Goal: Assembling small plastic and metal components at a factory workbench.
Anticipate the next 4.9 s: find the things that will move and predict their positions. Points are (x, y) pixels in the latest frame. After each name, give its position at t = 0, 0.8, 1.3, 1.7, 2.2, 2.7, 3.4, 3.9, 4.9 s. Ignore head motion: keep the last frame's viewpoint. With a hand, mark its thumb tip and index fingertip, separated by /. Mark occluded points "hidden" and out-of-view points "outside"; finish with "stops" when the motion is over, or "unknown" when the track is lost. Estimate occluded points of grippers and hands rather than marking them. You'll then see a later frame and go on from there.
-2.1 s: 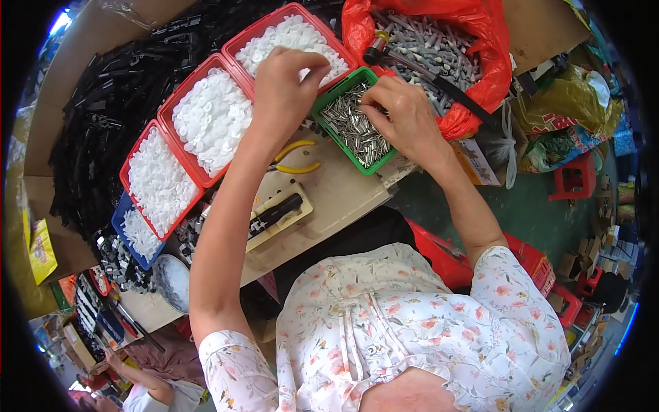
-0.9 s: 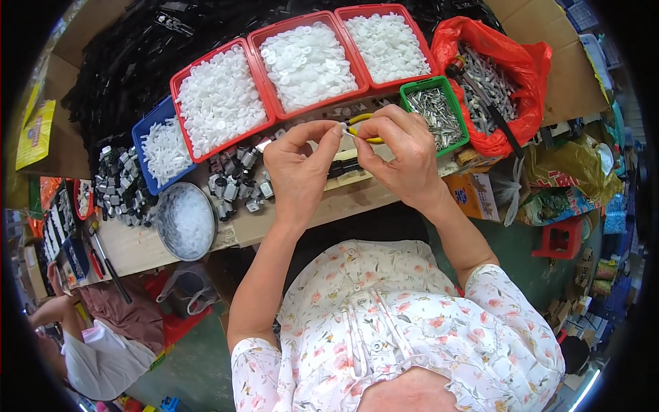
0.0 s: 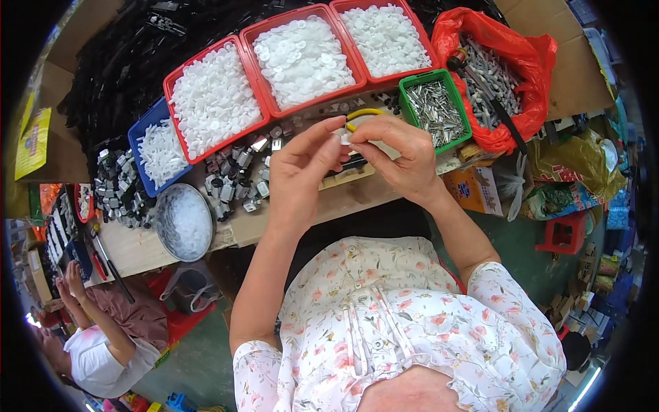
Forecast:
small white plastic gear: (345, 137) (334, 155) (322, 171) (318, 173) (324, 169) stops
thin white plastic link: hidden hidden hidden hidden hidden hidden hidden (161, 124) (167, 196)
left hand: (339, 143)/(340, 123) (320, 182)/(309, 157) (329, 192)/(326, 176) (322, 194)/(326, 179) (319, 188)/(320, 175) (315, 189)/(307, 173) (175, 126)/(168, 128) (156, 121)/(154, 120) (168, 199)/(161, 193)
right hand: (357, 148)/(355, 139) (343, 168)/(342, 160) (336, 172)/(334, 165) (334, 172)/(327, 163) (376, 150)/(370, 138) (488, 114)/(500, 117) (493, 99)/(499, 104) (487, 92)/(493, 95) (453, 96)/(455, 92)

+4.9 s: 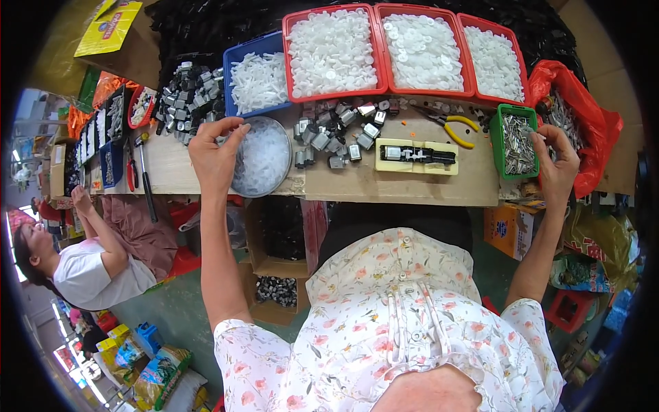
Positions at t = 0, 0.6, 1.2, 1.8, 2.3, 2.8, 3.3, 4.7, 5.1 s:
thin white plastic link: (245, 126) (380, 137) (400, 144) (410, 151) (431, 153) stops
grey plastic rod: (529, 130) (424, 145) (421, 152) (424, 156) (442, 157) (438, 159) (440, 157) stops
left hand: (245, 129)/(239, 121) (357, 133)/(351, 120) (384, 139)/(381, 128) (400, 157)/(396, 146) (413, 160)/(413, 148) (415, 161)/(417, 149) (418, 161)/(419, 150) (416, 158)/(418, 144) (402, 151)/(405, 136)
right hand: (535, 135)/(538, 132) (432, 156)/(433, 142) (431, 165)/(434, 152) (439, 170)/(439, 155) (446, 174)/(449, 151) (449, 172)/(452, 153) (443, 173)/(446, 154) outside (447, 4)/outside

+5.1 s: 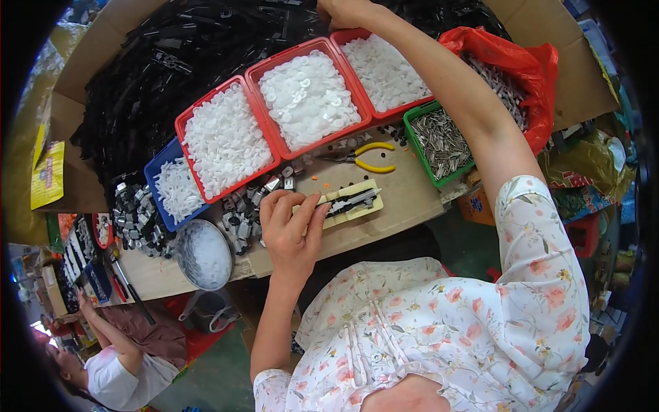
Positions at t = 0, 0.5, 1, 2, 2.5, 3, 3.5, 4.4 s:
black plastic cover shell: hidden hidden hidden hidden (374, 27) (362, 172) (329, 190) (326, 208)
left hand: (320, 208)/(316, 195) (311, 207)/(305, 195) (292, 183)/(273, 160) (279, 196)/(264, 175) (289, 195)/(272, 170) (353, 219)/(351, 205) (355, 216)/(354, 206) (287, 228)/(281, 217)
right hand: (329, 22)/(321, 14) outside (349, 9)/(352, 14) (415, 2)/outside (407, 18)/(401, 12) (368, 149)/(356, 133) (346, 208)/(345, 181) (348, 209)/(335, 194)

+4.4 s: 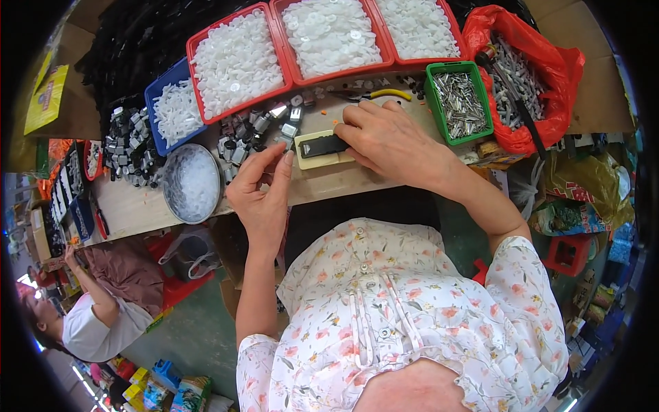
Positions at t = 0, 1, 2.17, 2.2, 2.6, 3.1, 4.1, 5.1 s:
black plastic cover shell: (332, 145) (348, 140) (362, 99) (363, 99) (335, 144) (350, 141) (337, 147) (337, 147)
black and yellow mallet: (515, 98) (515, 98) (515, 98) (515, 98) (515, 98) (515, 98) (485, 118) (406, 129)
left hand: (287, 158)/(282, 146) (337, 157)/(336, 139) (308, 161)/(306, 148) (306, 160)/(304, 147) (293, 161)/(290, 148) (332, 155)/(333, 138) (333, 159)/(339, 131) (358, 182)/(358, 152)
right hand: (355, 151)/(344, 132) (357, 151)/(351, 128) (373, 123)/(372, 99) (373, 125)/(372, 100) (358, 155)/(352, 132) (358, 152)/(353, 130) (472, 116)/(467, 93) (393, 139)/(380, 104)

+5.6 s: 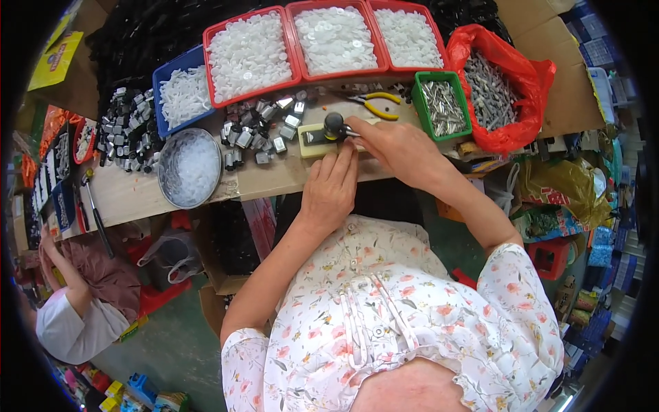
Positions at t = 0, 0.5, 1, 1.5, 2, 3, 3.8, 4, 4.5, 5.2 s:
black plastic cover shell: (321, 136) (321, 136) (321, 136) (356, 132) (334, 107) (303, 110) (318, 133) (334, 116) (352, 162) (332, 149)
black housing with motor: (344, 135) (344, 135) (344, 135) (355, 135) (328, 110) (298, 114) (316, 136) (330, 118) (346, 165) (328, 153)
black and yellow mallet: (367, 137) (386, 142) (430, 133) (494, 96) (499, 103) stops
yellow-handled pliers: (369, 102) (369, 102) (369, 102) (369, 102) (369, 102) (391, 93) (386, 107) (375, 114) (383, 144) (370, 145)
left hand: (348, 178)/(349, 151) (333, 163)/(331, 138) (346, 155)/(344, 134) (349, 146)/(348, 126) (331, 106)/(328, 87) (331, 90)/(321, 124) (288, 90)/(311, 96) (331, 114)/(337, 118) (350, 143)/(355, 164) (347, 159)/(342, 142)
right hand: (363, 142)/(350, 118) (379, 144)/(376, 119) (410, 138)/(410, 122) (485, 87)/(488, 77) (419, 102)/(422, 90) (403, 103)/(401, 102) (403, 120)/(390, 112) (393, 125)/(383, 114) (401, 149)/(397, 145) (395, 152)/(383, 144)

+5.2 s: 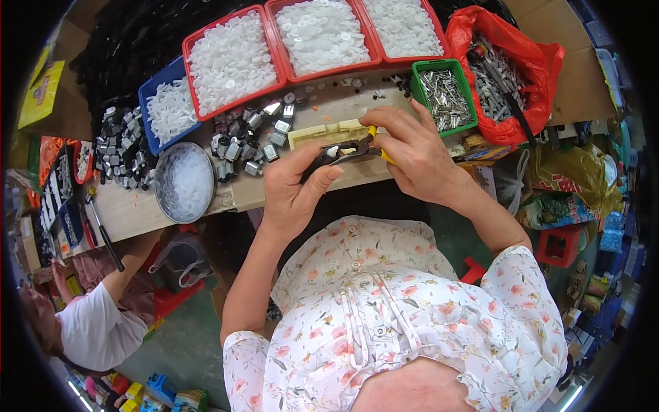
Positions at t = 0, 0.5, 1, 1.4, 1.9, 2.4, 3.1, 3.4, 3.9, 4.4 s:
black plastic cover shell: (317, 164) (307, 184) hidden hidden hidden hidden hidden hidden hidden hidden
black housing with motor: (317, 165) (307, 184) hidden hidden hidden hidden hidden hidden hidden hidden
black plastic housing shell: hidden hidden hidden hidden hidden (340, 111) (318, 143) (317, 144) (315, 143) (342, 135)
yellow-handled pliers: (366, 148) (356, 161) (372, 104) stops
left hand: (339, 168)/(334, 147) (319, 191)/(312, 177) (266, 218)/(263, 208) outside outside (336, 103)/(339, 97) (268, 176)/(266, 165) (264, 181)/(264, 169) (258, 179)/(258, 165) (250, 185)/(254, 164)
right hand: (393, 153)/(379, 145) (383, 161)/(375, 155) (389, 111)/(383, 103) (385, 124)/(374, 101) (393, 119)/(384, 97) (369, 131)/(356, 114) (354, 156)/(343, 143) (355, 154)/(341, 143) (346, 158)/(338, 149) (280, 163)/(276, 152)

